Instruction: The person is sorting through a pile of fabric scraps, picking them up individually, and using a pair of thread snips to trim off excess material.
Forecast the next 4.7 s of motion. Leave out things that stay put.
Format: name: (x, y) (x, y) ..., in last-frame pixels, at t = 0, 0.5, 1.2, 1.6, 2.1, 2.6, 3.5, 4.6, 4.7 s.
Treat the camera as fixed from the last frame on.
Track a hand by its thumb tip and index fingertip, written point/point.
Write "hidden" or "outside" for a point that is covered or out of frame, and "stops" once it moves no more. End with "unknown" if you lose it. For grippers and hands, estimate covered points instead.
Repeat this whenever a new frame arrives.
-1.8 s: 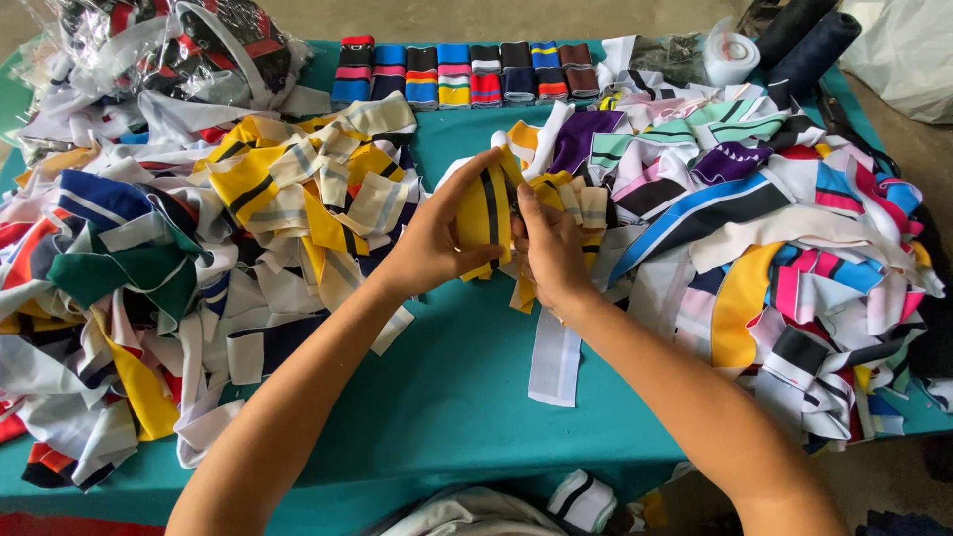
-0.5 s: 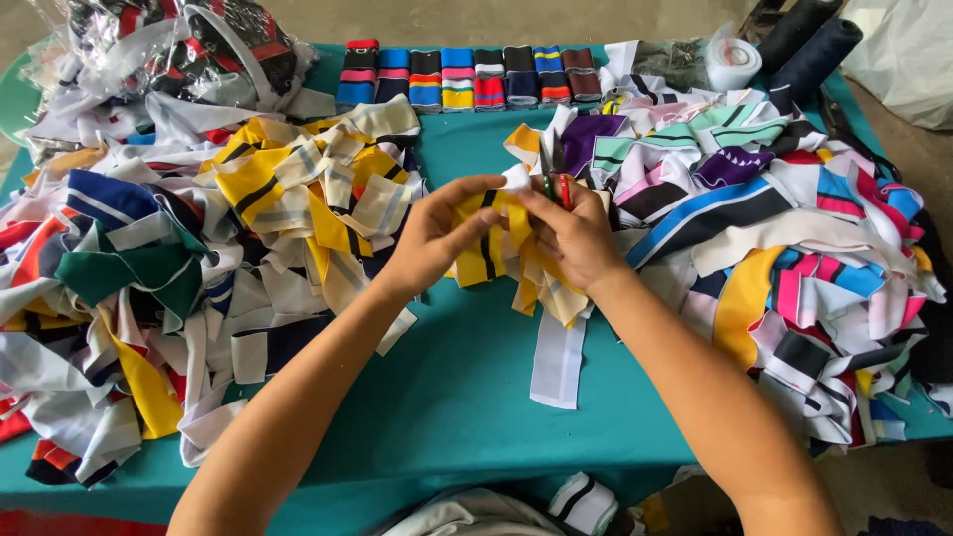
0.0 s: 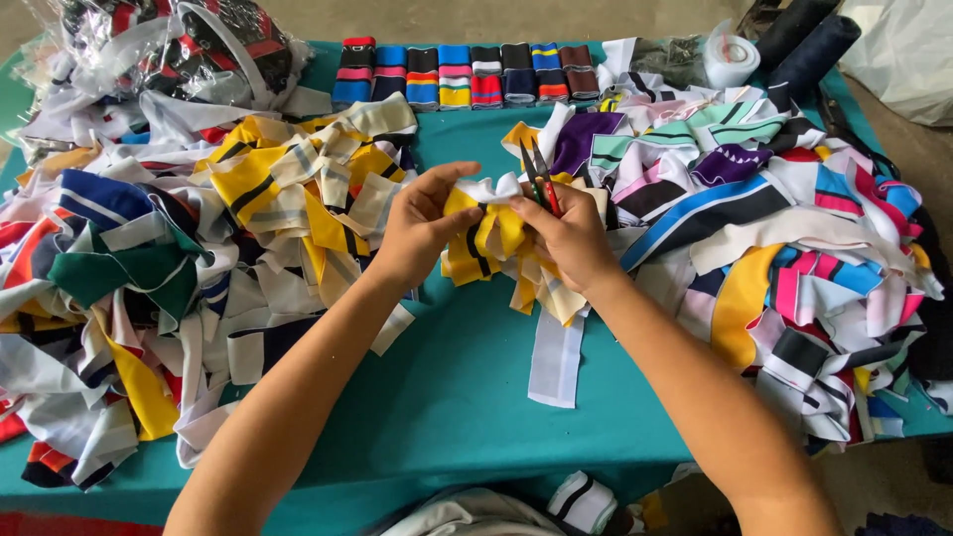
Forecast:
red and green thread snips: (539, 179) (540, 159) (503, 222) (506, 213) (507, 214) (509, 213) (509, 215) (532, 195) (531, 193)
narrow white fabric strip: (490, 188) (504, 181) (475, 157) (477, 158) (478, 159) (480, 159) (480, 161) (479, 186) (479, 185)
left hand: (485, 212)/(482, 161) (488, 219)/(487, 173) (477, 205)/(463, 150) (485, 213)/(470, 156) (492, 214)/(475, 158) (494, 218)/(476, 158) (493, 217)/(474, 156) (468, 193)/(477, 176) (464, 191)/(473, 175)
right hand: (503, 191)/(505, 192) (542, 167)/(524, 200) (520, 200)/(500, 252) (524, 197)/(503, 244) (521, 197)/(503, 243) (525, 196)/(508, 244) (523, 192)/(509, 243) (516, 208)/(509, 202) (516, 206)/(511, 202)

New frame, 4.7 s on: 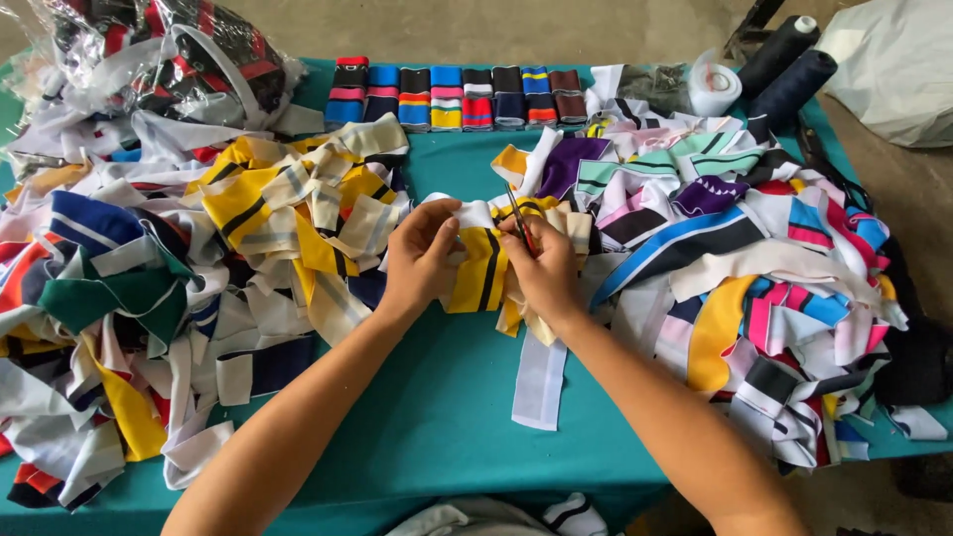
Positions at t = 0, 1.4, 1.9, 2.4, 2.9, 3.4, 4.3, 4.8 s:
red and green thread snips: (520, 222) (520, 238) (522, 226) (522, 210) (523, 216) (533, 208) (529, 235) (501, 232)
narrow white fabric strip: (469, 213) (486, 240) (487, 228) (486, 219) (474, 208) (462, 218) (476, 208) (477, 209)
left hand: (455, 220)/(463, 203) (489, 258)/(489, 231) (478, 234)/(465, 218) (491, 241)/(484, 263) (481, 248)/(459, 200) (478, 236)/(453, 223) (477, 232)/(483, 198) (484, 245)/(482, 201)
right hand: (505, 234)/(500, 230) (490, 236)/(502, 234) (495, 231)/(502, 237) (494, 220)/(501, 228) (492, 228)/(500, 226) (502, 217)/(511, 223) (536, 217)/(545, 268) (514, 231)/(532, 280)

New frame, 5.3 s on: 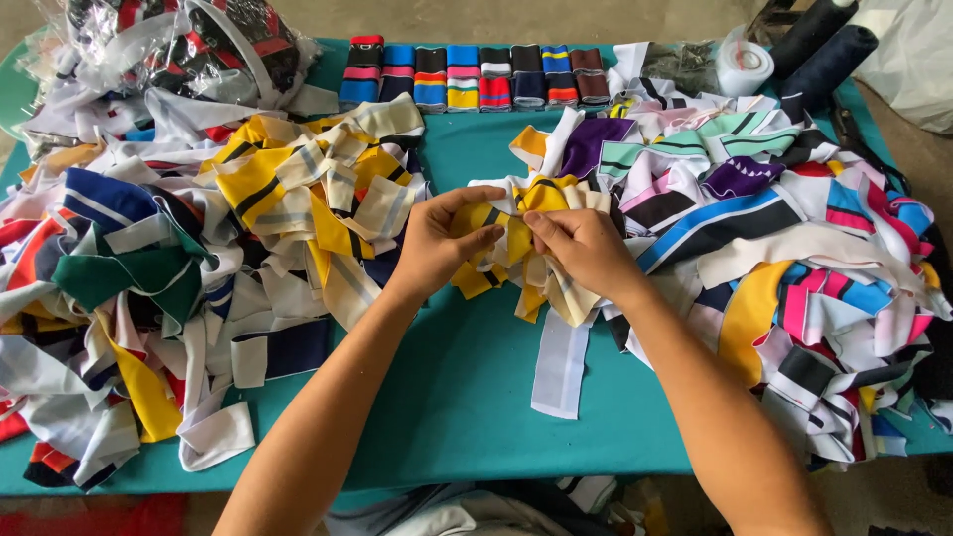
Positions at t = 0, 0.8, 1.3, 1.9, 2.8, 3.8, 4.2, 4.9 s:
red and green thread snips: (515, 213) (515, 217) (515, 219) (514, 221) (515, 226) (515, 226) (520, 227) (525, 230)
narrow white fabric strip: (496, 189) (502, 192) (504, 192) (508, 195) (511, 201) (512, 198) (518, 204) (520, 203)
left hand: (503, 228)/(506, 183) (509, 236)/(513, 187) (511, 241)/(513, 187) (516, 248)/(518, 187) (520, 256)/(519, 186) (524, 261)/(517, 181) (529, 273)/(527, 192) (530, 277)/(529, 194)

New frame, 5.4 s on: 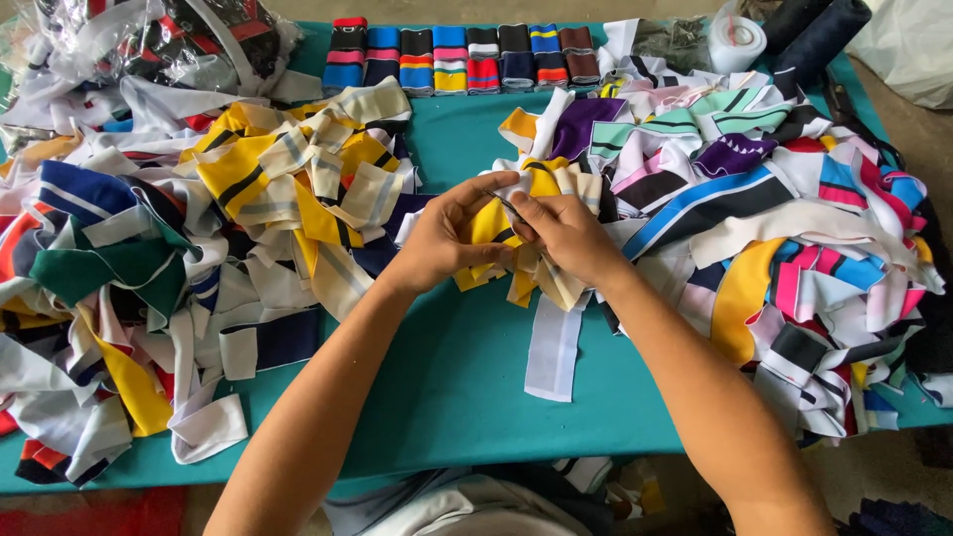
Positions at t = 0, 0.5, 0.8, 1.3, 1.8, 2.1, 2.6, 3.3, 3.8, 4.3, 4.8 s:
red and green thread snips: (512, 210) (510, 207) (510, 205) (523, 195) (597, 162) (607, 153) (595, 172) (520, 198) (545, 184) (533, 207) (532, 199)
yellow fabric strip with black stripe: (487, 229) (486, 230) (487, 230) (486, 231) (493, 229) (495, 230) (469, 239) (474, 239) (492, 242) (488, 245) (504, 254)
narrow white fabric strip: (509, 185) (509, 182) (509, 179) (502, 174) (505, 185) (508, 186) (486, 182) (494, 156) (482, 181) (492, 179) (489, 195)
left hand: (516, 260)/(516, 173) (516, 261)/(517, 174) (515, 262)/(517, 173) (514, 254)/(514, 167) (505, 249)/(504, 165) (509, 247)/(508, 170) (484, 230)/(475, 156) (501, 239)/(483, 141) (503, 207)/(508, 183) (494, 218)/(495, 158) (511, 239)/(510, 174)
right hand: (516, 183)/(522, 237) (515, 184)/(524, 237) (518, 182)/(523, 235) (532, 174)/(526, 229) (627, 136)/(581, 187) (636, 135)/(595, 184) (620, 137)/(583, 189) (492, 210)/(505, 233) (507, 212)/(511, 212) (506, 219)/(512, 219) (506, 211)/(505, 207)

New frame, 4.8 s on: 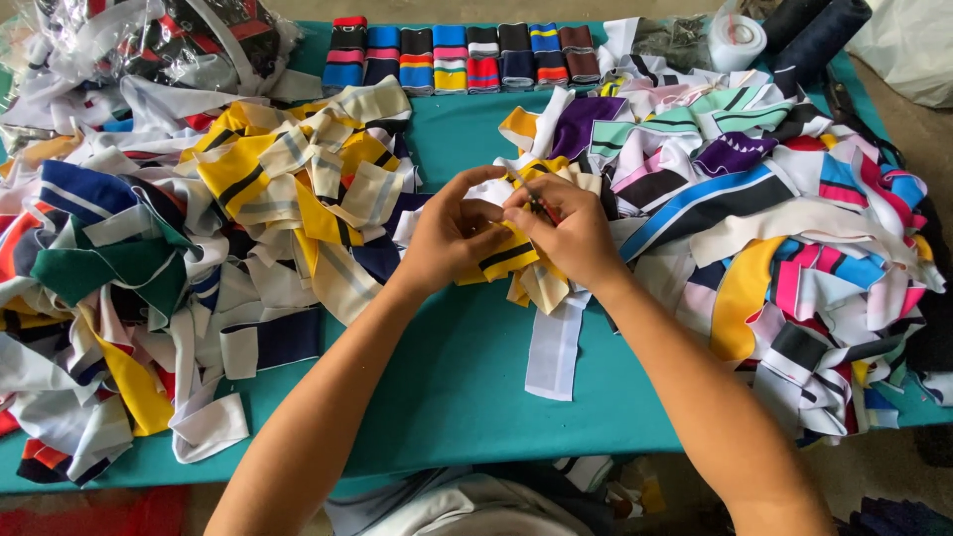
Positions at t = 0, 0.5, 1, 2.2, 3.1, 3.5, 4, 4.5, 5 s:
red and green thread snips: (532, 198) (555, 175) (554, 199) (536, 225) (532, 227) (534, 222) (563, 198) (530, 204) (643, 124)
yellow fabric strip with black stripe: (503, 253) (508, 255) (494, 244) (509, 257) (511, 260) (506, 253) (492, 244) (496, 250) (542, 204)
narrow white fabric strip: (488, 194) (475, 195) (491, 201) (473, 194) (472, 195) (473, 196) (486, 195) (490, 193) (447, 219)
left hand: (511, 238)/(509, 173) (511, 244)/(527, 220) (502, 229)/(509, 174) (516, 250)/(532, 193) (516, 256)/(535, 200) (519, 257)/(538, 198) (485, 226)/(492, 153) (502, 220)/(496, 150) (510, 249)/(525, 207)
right hand: (505, 210)/(505, 206) (516, 189)/(520, 187) (551, 179)/(571, 232) (542, 207)/(564, 254) (545, 216)/(567, 255) (545, 209)/(569, 252) (530, 212)/(534, 218) (509, 223)/(522, 233) (611, 141)/(623, 158)

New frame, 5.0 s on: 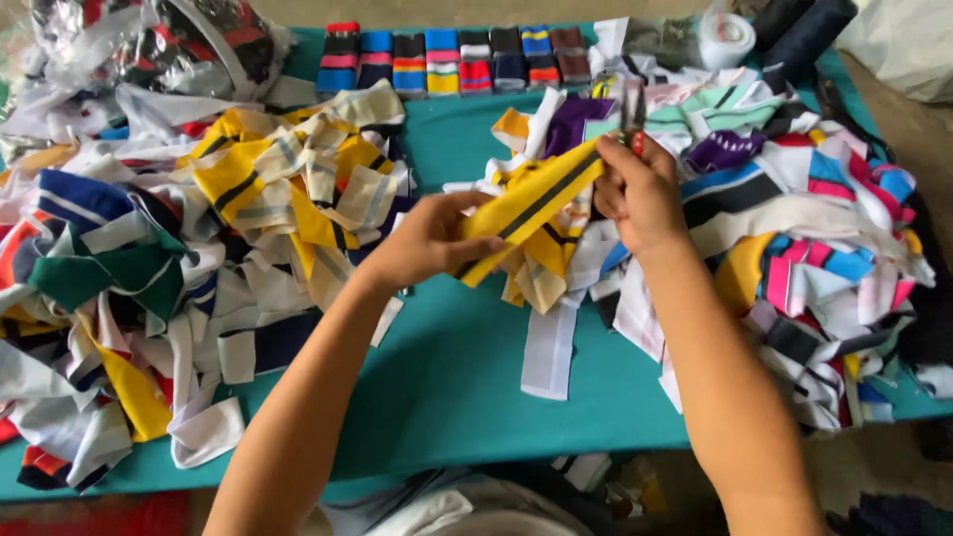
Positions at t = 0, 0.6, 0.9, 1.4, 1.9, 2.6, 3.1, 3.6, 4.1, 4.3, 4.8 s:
red and green thread snips: (631, 122) (547, 86) (580, 24) (557, 49) (633, 15) (694, 14) (579, 60) (588, 44) (587, 45) (587, 42) (607, 20)
yellow fabric strip with black stripe: (533, 203) (482, 111) (503, 109) (493, 117) (534, 102) (552, 109) (482, 82) (520, 135) (529, 141) (527, 144) (538, 125)
left hand: (502, 248)/(516, 206) (447, 47)/(453, 8) (457, 86)/(469, 118) (492, 92)/(497, 88) (479, 67)/(475, 103) (553, 126)/(556, 104) (458, 45)/(473, 48) (516, 95)/(514, 111) (535, 131)/(522, 107) (532, 134)/(533, 129) (492, 105)/(520, 45)
right hand: (600, 139)/(613, 156) (503, 128)/(505, 130) (527, 68)/(528, 74) (526, 76)/(519, 89) (571, 45)/(563, 14) (622, 39)/(604, 20) (521, 117)/(527, 15) (535, 77)/(553, 78) (547, 49)/(584, 108) (543, 67)/(545, 43) (568, 45)/(563, 67)

